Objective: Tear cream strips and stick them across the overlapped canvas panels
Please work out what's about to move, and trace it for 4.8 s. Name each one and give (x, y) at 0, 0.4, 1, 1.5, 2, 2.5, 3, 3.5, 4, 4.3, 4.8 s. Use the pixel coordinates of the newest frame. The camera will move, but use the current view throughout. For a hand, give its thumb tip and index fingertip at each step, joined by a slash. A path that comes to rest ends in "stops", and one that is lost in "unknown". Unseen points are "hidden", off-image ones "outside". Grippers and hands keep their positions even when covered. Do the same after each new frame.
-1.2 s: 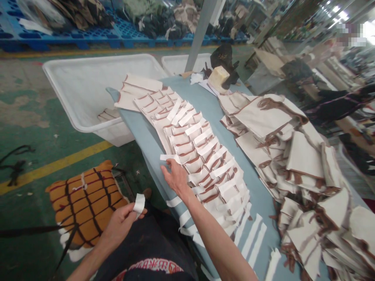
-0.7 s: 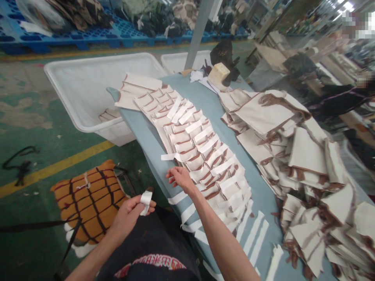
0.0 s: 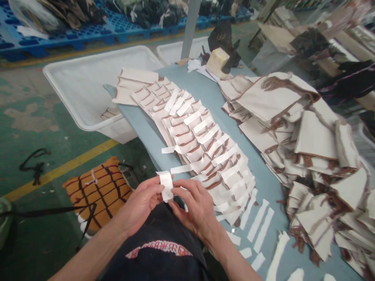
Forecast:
long cream strip: (166, 186) (172, 190) (173, 193) (183, 186) (184, 135) (188, 118) (189, 121) (211, 111) (227, 84) (192, 85) (153, 83)
left hand: (169, 188)/(175, 178) (176, 192)/(181, 183) (179, 206)/(184, 185) (168, 197)/(171, 199) (159, 159)/(162, 162) (141, 148)/(144, 151) (155, 141)/(154, 144) (157, 139)/(154, 144) (155, 141)/(147, 138) (152, 147)/(141, 138) (141, 116)/(144, 118)
right hand: (173, 198)/(171, 192) (178, 196)/(172, 196) (177, 196)/(177, 202) (208, 173)/(207, 177) (219, 110)/(217, 117) (240, 76)/(239, 89) (231, 91)/(232, 98) (238, 92)/(238, 98) (245, 56)/(248, 76) (198, 64)/(204, 84) (153, 70)/(162, 84)

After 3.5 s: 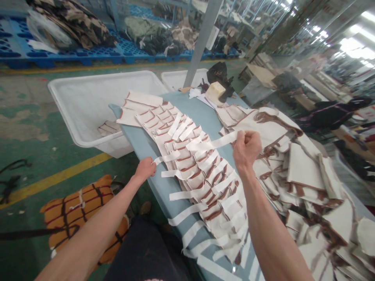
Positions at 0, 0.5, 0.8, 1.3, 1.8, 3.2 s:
long cream strip: (216, 143) (238, 135) (208, 134) (172, 126) (162, 131) (152, 146)
left hand: (159, 162)/(155, 166) (157, 164)/(149, 160) (154, 171)/(143, 160) (152, 146)/(152, 145) (158, 133)/(158, 144) (145, 150)/(146, 154)
right hand: (241, 131)/(241, 135) (256, 121)/(255, 130) (217, 122)/(217, 132) (175, 118)/(178, 126) (177, 118)/(174, 124) (172, 142)/(174, 142)

